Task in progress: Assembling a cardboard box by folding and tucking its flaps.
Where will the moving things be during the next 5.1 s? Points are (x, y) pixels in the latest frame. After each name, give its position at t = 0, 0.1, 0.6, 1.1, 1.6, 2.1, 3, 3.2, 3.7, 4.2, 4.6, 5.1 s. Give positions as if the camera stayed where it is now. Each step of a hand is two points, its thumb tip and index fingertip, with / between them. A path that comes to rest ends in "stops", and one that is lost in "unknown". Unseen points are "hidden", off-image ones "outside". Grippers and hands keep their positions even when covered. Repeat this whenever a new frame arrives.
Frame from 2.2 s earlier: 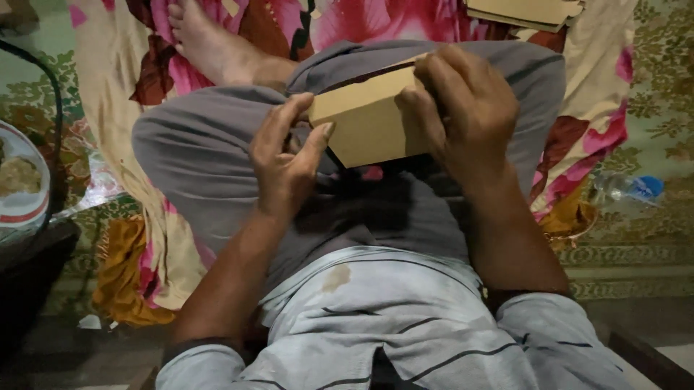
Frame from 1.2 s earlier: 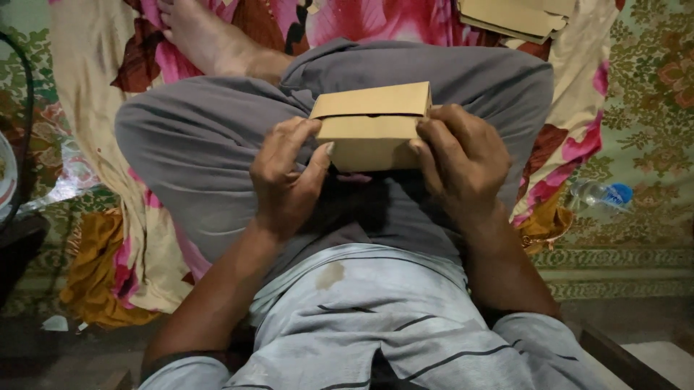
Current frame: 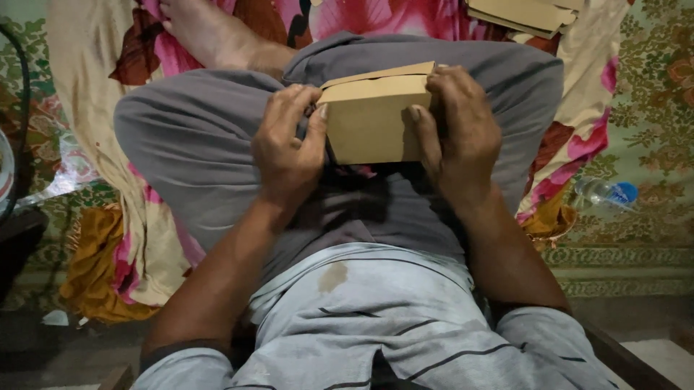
folded brown cardboard box: (377, 115) (377, 115) (377, 118) (381, 116) (381, 112) (380, 110) (380, 115) (384, 115) (387, 119) (386, 135) (391, 115) (392, 109)
left hand: (322, 112)/(319, 92) (316, 116)/(316, 90) (314, 92)/(305, 66) (307, 81)/(311, 66) (335, 123)/(321, 103) (340, 140)/(328, 109) (334, 148)/(323, 121) (333, 150)/(325, 124) (344, 148)/(339, 128) (352, 165)/(348, 124) (343, 142)/(341, 123) (330, 133)/(325, 92)
right hand: (414, 105)/(433, 79) (416, 100)/(434, 76) (414, 102)/(429, 76) (435, 100)/(446, 73) (428, 106)/(457, 69) (425, 127)/(469, 76) (425, 163)/(440, 143) (420, 160)/(428, 151) (419, 164)/(432, 144) (409, 195)/(413, 196) (432, 150)/(439, 136) (436, 117)/(482, 67)

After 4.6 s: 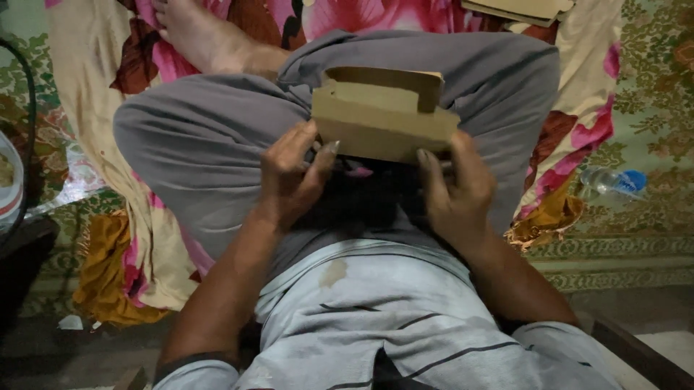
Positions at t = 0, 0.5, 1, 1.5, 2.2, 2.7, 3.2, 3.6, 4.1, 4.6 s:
folded brown cardboard box: (384, 116) (385, 110) (387, 116) (373, 128) (363, 134) stops
left hand: (336, 144)/(334, 125) (323, 135)/(316, 94) (330, 129)/(318, 67) (336, 145)/(327, 107) (331, 156)/(317, 131) (328, 157)/(317, 137) (320, 151)/(314, 131) (320, 151)/(311, 133) (322, 148)/(305, 131) (322, 154)/(311, 137)
right hand: (427, 150)/(433, 135) (430, 116)/(474, 65) (432, 115)/(452, 83) (417, 140)/(435, 109) (398, 153)/(408, 131) (395, 153)/(399, 137) (391, 146)/(388, 125) (388, 139)/(391, 117) (385, 134)/(393, 120) (382, 131)/(393, 120)

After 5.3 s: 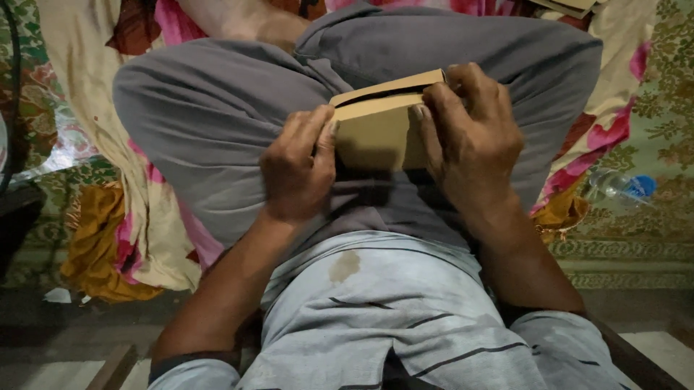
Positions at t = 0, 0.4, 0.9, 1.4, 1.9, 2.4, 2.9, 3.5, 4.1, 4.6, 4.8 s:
folded brown cardboard box: (387, 121) (389, 125) (390, 138) (393, 143) (392, 139) (392, 136) stops
left hand: (327, 125)/(331, 109) (331, 122)/(333, 102) (221, 145)/(214, 131) (84, 200)/(82, 198) (4, 204)/outside outside outside outside outside (6, 180)/(6, 212) (13, 184)/(7, 205)
right hand: (420, 97)/(432, 91) (421, 99)/(434, 80) (422, 103)/(432, 86) (422, 105)/(432, 92) (425, 104)/(436, 83) (428, 100)/(437, 83) (428, 97)/(437, 82) (428, 94)/(438, 78) stops

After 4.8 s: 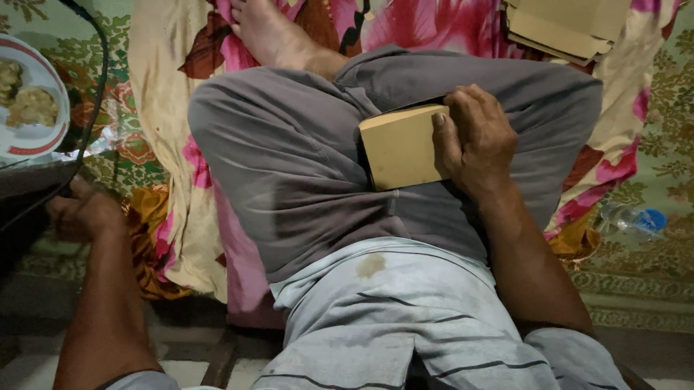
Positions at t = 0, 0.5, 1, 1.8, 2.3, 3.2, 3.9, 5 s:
left hand: (72, 177)/(63, 196) (105, 191)/(101, 199) (202, 115)/(197, 111) (360, 153)/(355, 127) (359, 142)/(354, 121) (358, 141)/(355, 124) (362, 147)/(353, 115) (361, 128)/(356, 99)
right hand: (440, 113)/(450, 99) (443, 115)/(450, 100) (441, 127)/(451, 108) (435, 125)/(442, 108) (427, 118)/(438, 105) (392, 113)/(386, 110) (446, 112)/(456, 82) (493, 111)/(466, 86)

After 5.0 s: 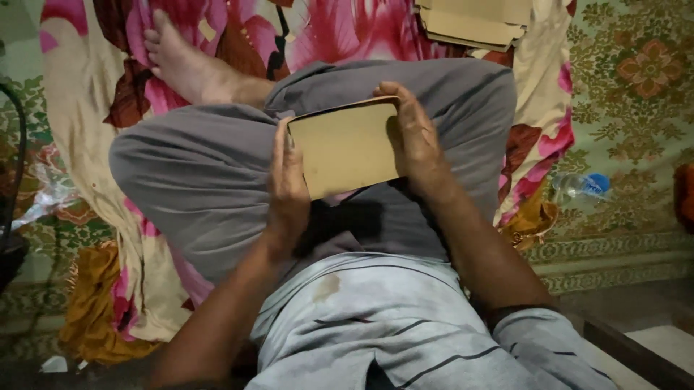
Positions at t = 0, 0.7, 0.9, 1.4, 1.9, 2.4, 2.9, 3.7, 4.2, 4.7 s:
folded brown cardboard box: (347, 148) (237, 70) (107, 3) outside hidden hidden hidden hidden hidden hidden
flat die-cut cardboard box blank: (474, 17) (474, 17) (474, 17) (474, 17) (474, 17) (474, 17) outside outside outside (396, 103)
left hand: (293, 142)/(285, 115) (200, 91)/(200, 82) (58, 23)/(47, 23) outside (161, 75)/(164, 60) (338, 131)/(336, 116) (336, 133)/(335, 119) (334, 125)/(333, 114) (275, 70)/(295, 75) (269, 88)/(268, 75)
right hand: (414, 103)/(387, 83) (419, 92)/(392, 75) (407, 101)/(387, 87) (387, 110)/(370, 105) (370, 141)/(359, 139) outside (441, 6)/(447, 20) outside (476, 107)/(466, 99) (437, 182)/(435, 170)

